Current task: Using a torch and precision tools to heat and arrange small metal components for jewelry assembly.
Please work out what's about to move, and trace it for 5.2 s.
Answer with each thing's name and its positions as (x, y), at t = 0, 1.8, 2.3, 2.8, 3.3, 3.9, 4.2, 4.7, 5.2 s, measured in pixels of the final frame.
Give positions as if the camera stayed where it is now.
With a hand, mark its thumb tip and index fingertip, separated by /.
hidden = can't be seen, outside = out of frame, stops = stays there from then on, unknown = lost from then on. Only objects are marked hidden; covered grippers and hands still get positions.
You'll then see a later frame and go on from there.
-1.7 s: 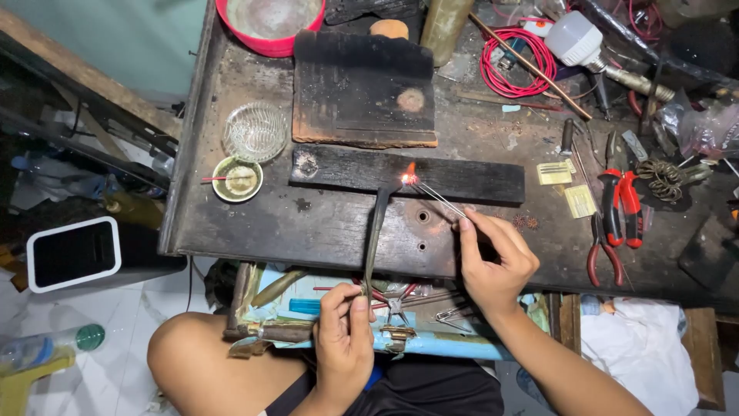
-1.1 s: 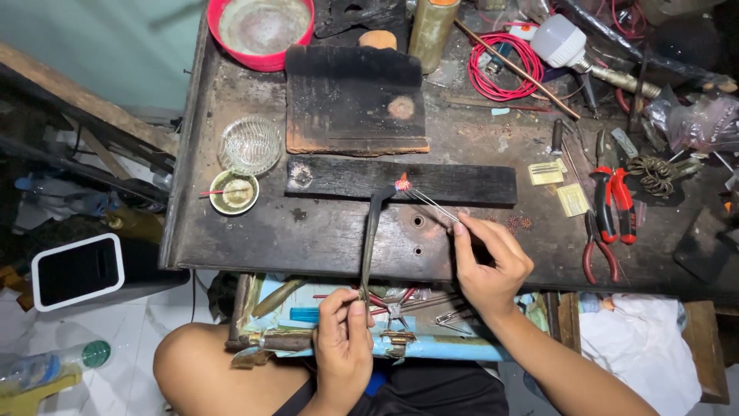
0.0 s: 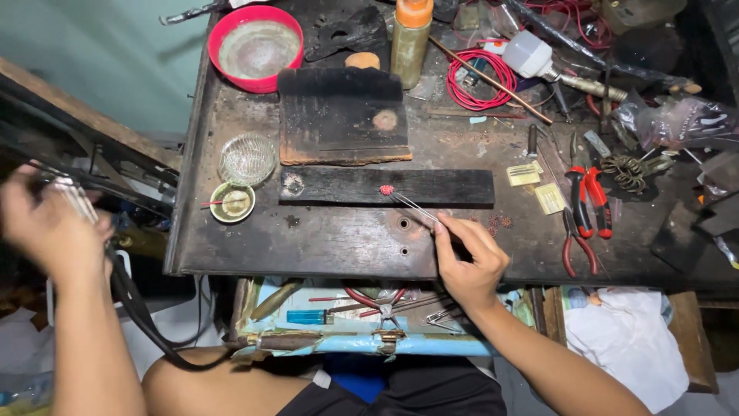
steel tweezers: (421, 211) (425, 216) (425, 215) (420, 213) (408, 271) (249, 270) (280, 272) (277, 253) (314, 208)
left hand: (60, 196)/(40, 166) outside (402, 389)/(395, 375) (421, 366)/(411, 351) (378, 274)/(405, 245) (274, 238)/(278, 213) (301, 252)/(304, 237) (279, 253)/(281, 248) (297, 208)/(302, 209)
right hand: (439, 225)/(438, 217) (438, 227)/(438, 221) (439, 226)/(440, 220) (440, 229)/(438, 221) (410, 274)/(415, 271) (389, 313)/(390, 298) (389, 309)/(390, 298) (390, 305)/(392, 296) (390, 299)/(392, 290)

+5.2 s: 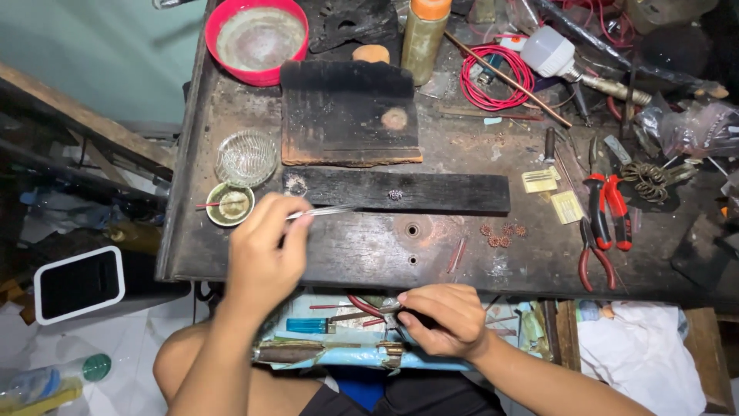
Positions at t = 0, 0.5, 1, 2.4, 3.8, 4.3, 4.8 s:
steel tweezers: (321, 211) (353, 187) (355, 192) (410, 230) (454, 262) (451, 260) (395, 209)
small beaded metal jewelry piece: (395, 194) (395, 194) (395, 194) (421, 189) (420, 222) (417, 219) (418, 167)
left hand: (303, 211)/(308, 212) (340, 187)/(344, 187) (338, 189)/(344, 194) (406, 254)/(402, 261) (494, 291)/(474, 319) (493, 292)/(469, 318) (386, 241)/(391, 241)
right hand: (401, 311)/(402, 301) (400, 311)/(400, 301) (398, 311)/(399, 301) (431, 262)/(426, 249) (478, 285)/(480, 282) (474, 280)/(475, 279) (442, 269)/(437, 265)

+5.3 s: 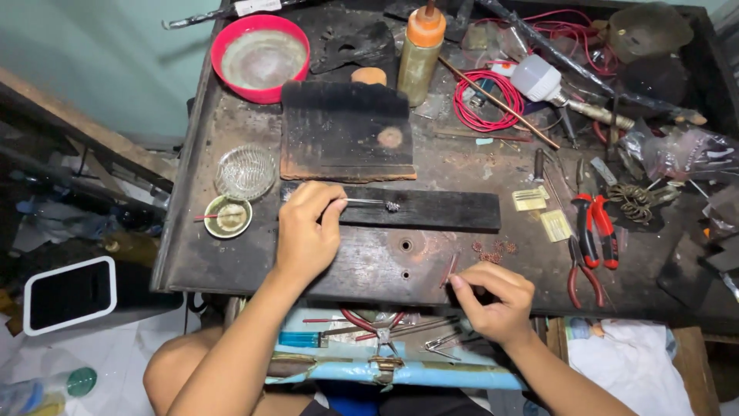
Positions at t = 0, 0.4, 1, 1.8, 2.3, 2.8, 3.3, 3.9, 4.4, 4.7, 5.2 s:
steel tweezers: (356, 201) (355, 203) (354, 207) (360, 209) (360, 208) (355, 205) (357, 203) (358, 203) (358, 202) (355, 200) (313, 252)
left hand: (339, 198)/(346, 200) (336, 201)/(343, 202) (336, 206)/(341, 206) (346, 206)/(352, 207) (347, 205)/(352, 206) (341, 202)/(346, 205) (344, 203)/(347, 205) (345, 201)/(348, 203) (345, 202)/(349, 201) (344, 201)/(347, 200) (318, 254)/(315, 251)

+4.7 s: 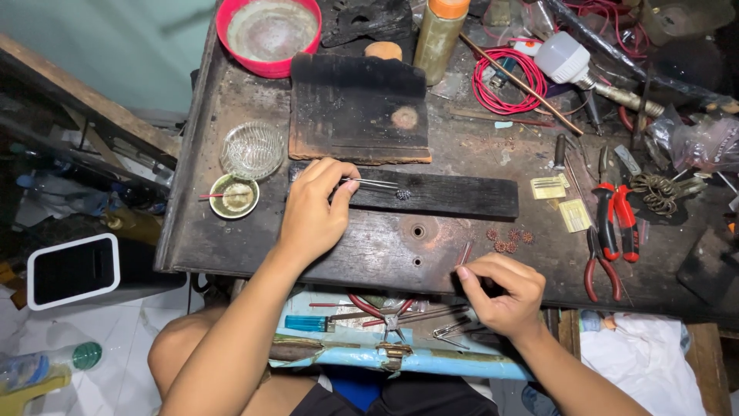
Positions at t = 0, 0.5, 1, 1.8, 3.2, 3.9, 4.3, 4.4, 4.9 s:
steel tweezers: (366, 181) (322, 235) (322, 251) (332, 254) (355, 209) (360, 202) stops
left hand: (354, 182)/(358, 181) (327, 237)/(324, 233) (331, 249)/(326, 249) (340, 251)/(336, 251) (369, 206)/(362, 205) (372, 201)/(365, 198) stops
right hand: (460, 265)/(458, 277) (461, 266)/(461, 276) (459, 265)/(460, 276) (459, 265)/(460, 276) (396, 292)/(395, 277) (357, 272)/(373, 219) stops

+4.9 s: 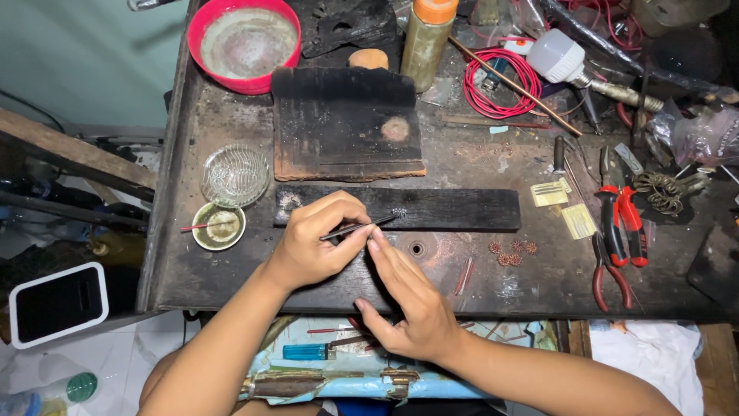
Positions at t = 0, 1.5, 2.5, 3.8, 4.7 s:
steel tweezers: (358, 228) (357, 227) (357, 228) (357, 228) (370, 264)
left hand: (370, 224)/(363, 223) (370, 225)/(363, 224) (369, 224)/(364, 223) (370, 223)/(364, 222) (368, 267)/(364, 270)
right hand: (358, 298)/(371, 244) (358, 299)/(370, 245) (358, 299)/(369, 245) (358, 299)/(369, 245) (373, 319)/(373, 305)

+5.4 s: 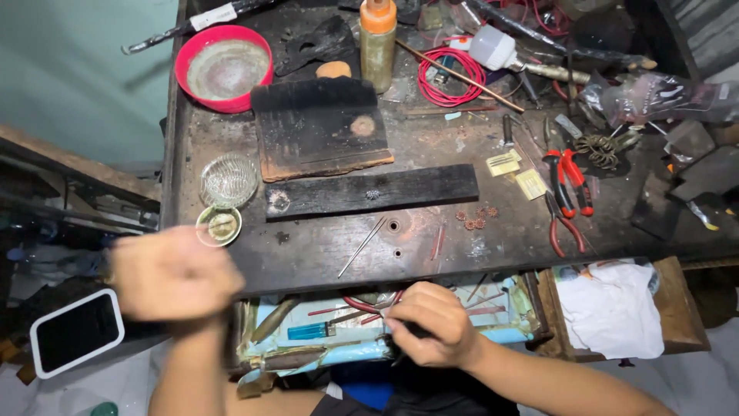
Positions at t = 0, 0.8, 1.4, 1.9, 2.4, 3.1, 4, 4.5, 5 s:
gas torch with black hose: hidden (33, 264) (197, 289) (372, 273) (403, 289) (414, 295) (334, 288) (340, 284) (349, 279)
steel tweezers: (361, 246) (361, 246) (361, 246) (361, 246) (361, 246) (361, 246) (361, 246) (369, 242) (430, 240)
teal lighter: (309, 332) (309, 332) (309, 332) (314, 330) (323, 291) (395, 259) hidden hidden hidden
left hand: (178, 253)/(179, 265) (63, 285)/(71, 285) (271, 354)/(284, 347) (313, 334)/(310, 324) (331, 296)/(322, 293) (387, 245)/(419, 254) (335, 326)/(331, 310) (344, 323)/(338, 309) (350, 322)/(347, 310)
right hand: (387, 317)/(388, 315) (406, 321)/(402, 322) (304, 392)/(308, 380) (368, 345)/(355, 332) (399, 362)/(412, 305) (402, 372)/(423, 314) (371, 292)/(355, 279) (372, 272)/(358, 265) (436, 262)/(431, 257)

